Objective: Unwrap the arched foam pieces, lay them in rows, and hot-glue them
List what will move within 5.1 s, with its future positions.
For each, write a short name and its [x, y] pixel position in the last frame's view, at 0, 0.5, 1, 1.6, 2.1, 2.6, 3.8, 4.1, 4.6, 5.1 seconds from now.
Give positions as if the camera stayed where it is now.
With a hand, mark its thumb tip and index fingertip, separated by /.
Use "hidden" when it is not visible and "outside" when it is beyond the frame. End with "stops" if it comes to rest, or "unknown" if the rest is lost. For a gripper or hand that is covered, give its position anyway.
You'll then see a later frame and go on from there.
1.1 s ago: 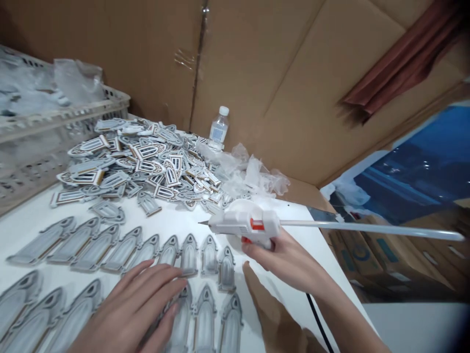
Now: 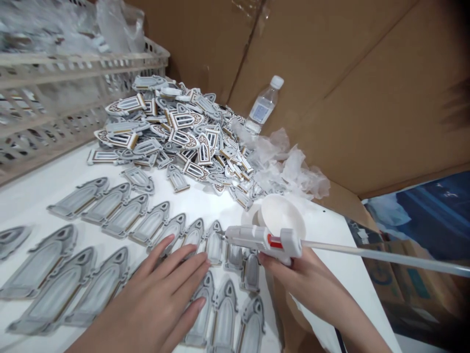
white hot glue gun: [268, 241] [266, 249] [265, 251] [264, 251] [266, 248] [263, 249] [277, 258] [273, 259] stops
left hand: [199, 298]/[213, 269] [203, 297]/[214, 267] [208, 295]/[213, 268] [207, 293]/[214, 267] [206, 292]/[214, 268] [206, 293]/[213, 267] [204, 293]/[216, 267] [205, 292]/[213, 268] stops
right hand: [263, 254]/[263, 261] [259, 260]/[268, 275] [259, 262]/[271, 276] [259, 261]/[271, 276] [260, 257]/[267, 271] [259, 256]/[268, 273] [273, 271]/[270, 281] [270, 274]/[267, 284] [271, 275]/[271, 286] [271, 276]/[266, 282]

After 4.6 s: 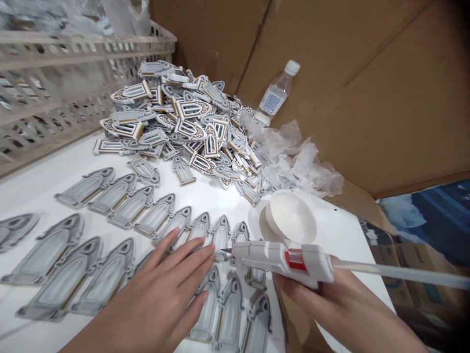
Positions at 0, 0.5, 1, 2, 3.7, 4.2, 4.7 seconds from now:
white hot glue gun: [284, 259] [282, 259] [281, 260] [280, 262] hidden hidden [356, 289]
left hand: [214, 287]/[219, 263] [214, 287]/[219, 261] [213, 288]/[219, 264] [211, 287]/[219, 263] [203, 286]/[220, 263] [173, 292]/[192, 270] [176, 292]/[189, 268]

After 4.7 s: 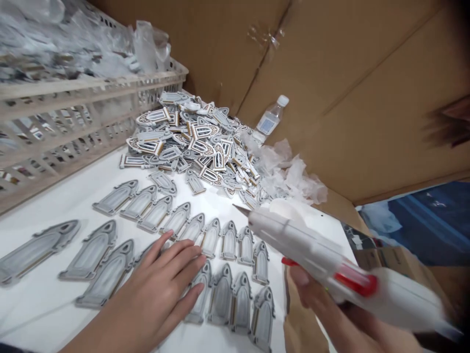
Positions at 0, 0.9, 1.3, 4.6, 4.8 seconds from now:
white hot glue gun: [334, 267] [260, 242] [259, 246] [268, 248] [262, 251]
right hand: [289, 279]/[290, 250] [253, 253]/[246, 253] [253, 259]/[249, 264] [256, 262]/[249, 252] [255, 268]/[251, 263]

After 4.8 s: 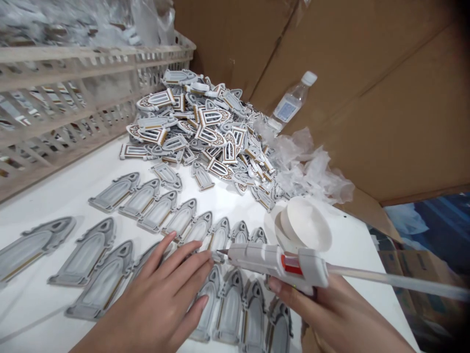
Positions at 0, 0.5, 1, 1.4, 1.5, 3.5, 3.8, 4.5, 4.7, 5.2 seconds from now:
white hot glue gun: [282, 263] [280, 264] [280, 266] [281, 267] [280, 267] hidden hidden hidden outside outside
left hand: [210, 290]/[218, 267] [205, 289]/[218, 267] [205, 289]/[219, 265] [206, 291]/[219, 267] [207, 292]/[219, 267] [206, 288]/[214, 267] [201, 296]/[213, 272] outside outside outside
right hand: [273, 284]/[268, 276] [272, 287]/[257, 274] [274, 291]/[268, 290] [269, 286]/[255, 267] [269, 287]/[255, 269] unknown

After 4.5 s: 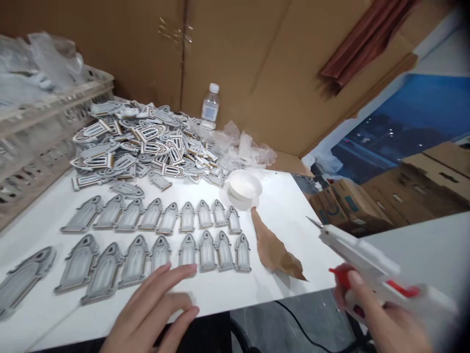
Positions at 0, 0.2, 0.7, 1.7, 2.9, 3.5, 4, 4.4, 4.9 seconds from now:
white hot glue gun: hidden [352, 295] [341, 328] [313, 336] hidden [340, 307] outside outside outside
torn brown paper scrap: [273, 250] [273, 250] [273, 250] [281, 256] [283, 255] [283, 257] [279, 253] [277, 251] [276, 251]
left hand: [179, 308]/[187, 307] [228, 325]/[235, 328] [281, 324]/[285, 306] [282, 306]/[287, 288] [278, 306]/[287, 285] stops

